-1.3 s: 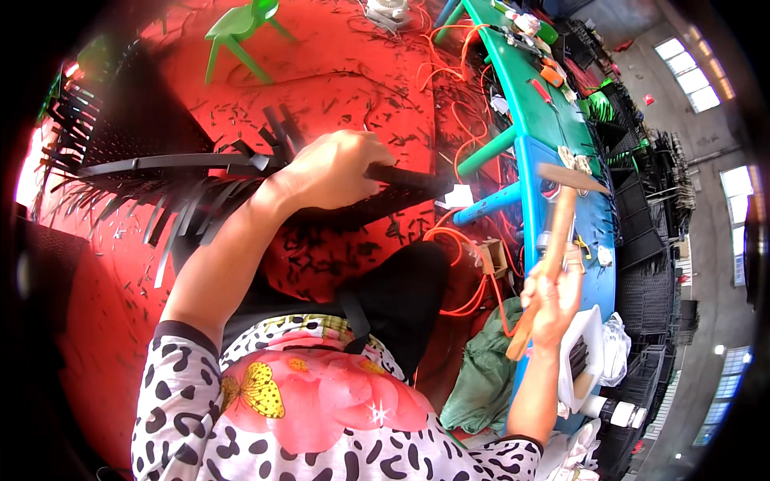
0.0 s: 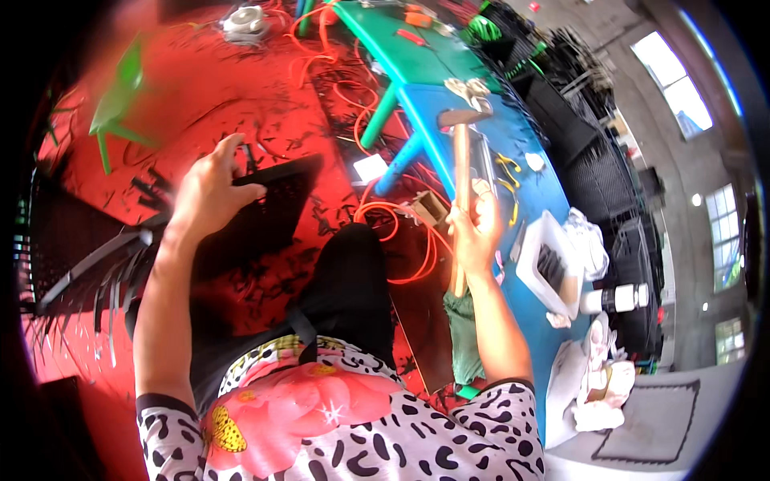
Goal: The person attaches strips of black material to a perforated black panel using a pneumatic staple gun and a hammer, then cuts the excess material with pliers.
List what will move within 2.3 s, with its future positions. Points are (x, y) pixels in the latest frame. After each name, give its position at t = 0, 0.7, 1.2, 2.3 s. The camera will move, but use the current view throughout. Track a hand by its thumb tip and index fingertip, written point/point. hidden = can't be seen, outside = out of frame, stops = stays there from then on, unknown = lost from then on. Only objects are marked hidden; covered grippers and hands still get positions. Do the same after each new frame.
wooden-handled hammer: (462, 183) (529, 199) (512, 223) (512, 223)
yellow-handled pliers: (511, 202) (516, 185) (518, 180) (260, 181)
black woven panel frame: (168, 234) (161, 223) (145, 224) (102, 267)
left hand: (253, 188)/(238, 132) (248, 204)/(234, 145) (248, 206)/(233, 148) (264, 187)/(227, 117)
right hand: (456, 202)/(473, 177) (523, 204)/(526, 189) (507, 185)/(509, 189) (295, 199)/(291, 181)

